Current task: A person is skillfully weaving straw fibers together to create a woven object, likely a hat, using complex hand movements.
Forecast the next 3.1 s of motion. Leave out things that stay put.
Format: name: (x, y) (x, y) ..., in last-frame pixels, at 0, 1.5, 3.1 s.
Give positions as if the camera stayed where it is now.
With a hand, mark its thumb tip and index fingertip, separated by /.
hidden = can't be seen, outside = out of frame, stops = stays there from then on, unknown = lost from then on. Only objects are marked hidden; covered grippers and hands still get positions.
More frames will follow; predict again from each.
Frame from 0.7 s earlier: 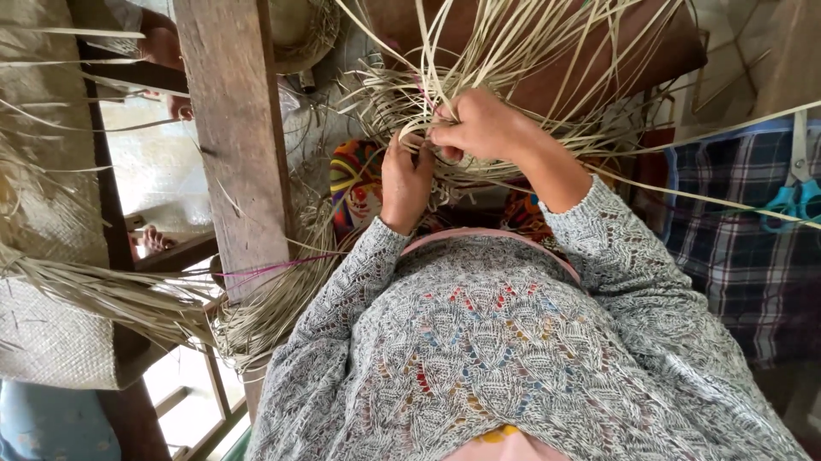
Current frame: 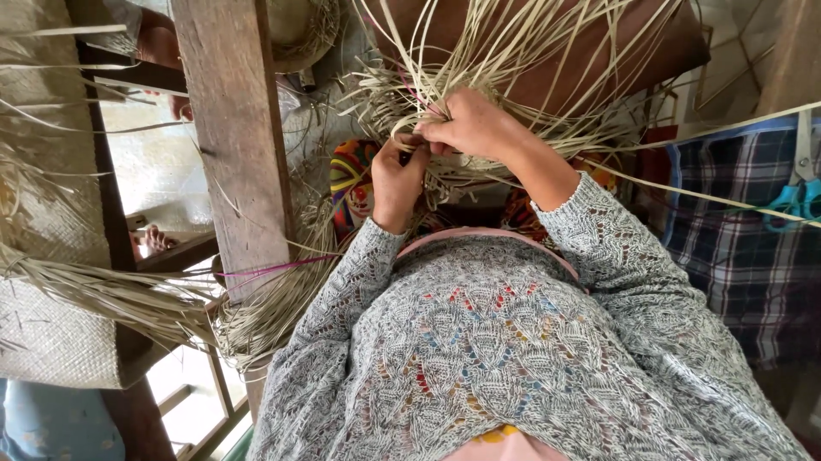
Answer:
partly woven straw hat: (443, 115) (434, 101) (435, 67)
right hand: (422, 134)/(433, 151) (464, 154)/(460, 148) (438, 172)/(472, 118)

